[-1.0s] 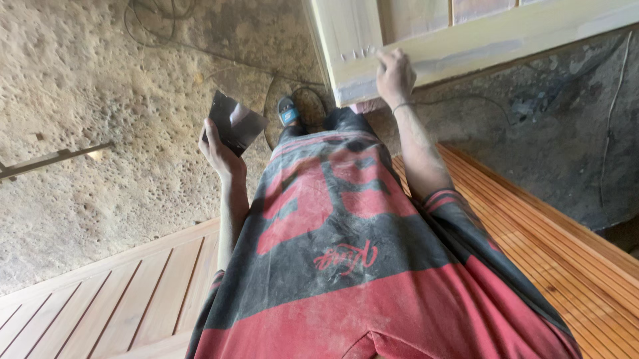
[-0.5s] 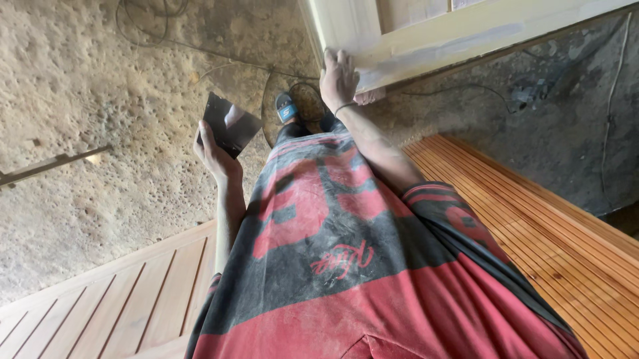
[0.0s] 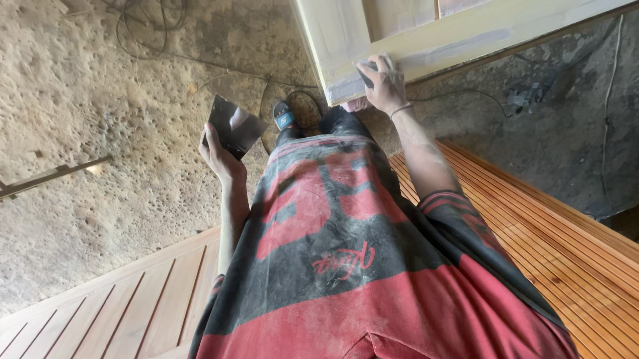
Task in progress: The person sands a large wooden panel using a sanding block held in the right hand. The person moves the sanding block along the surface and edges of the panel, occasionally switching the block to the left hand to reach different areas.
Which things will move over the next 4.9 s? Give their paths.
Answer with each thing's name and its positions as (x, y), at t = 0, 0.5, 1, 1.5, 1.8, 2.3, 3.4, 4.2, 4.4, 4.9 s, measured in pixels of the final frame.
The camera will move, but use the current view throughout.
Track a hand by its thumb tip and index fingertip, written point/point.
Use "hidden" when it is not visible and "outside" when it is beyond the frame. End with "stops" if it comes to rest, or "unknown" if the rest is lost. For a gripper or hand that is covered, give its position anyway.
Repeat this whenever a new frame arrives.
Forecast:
metal scraper plate with putty blob: (237, 127) (254, 126) (318, 104) (523, 133) (618, 154) outside outside outside outside outside
putty scraper with black grip: (367, 73) (340, 87) (402, 83) (574, 169) outside outside outside outside outside outside
left hand: (205, 126)/(219, 117) (224, 123)/(233, 116) (288, 88)/(304, 78) (512, 112)/(517, 114) (610, 126)/(611, 128) outside outside outside outside outside
right hand: (368, 84)/(360, 67) (344, 96)/(334, 80) (407, 99)/(411, 70) (573, 178)/(579, 170) (636, 189)/outside outside outside outside outside outside

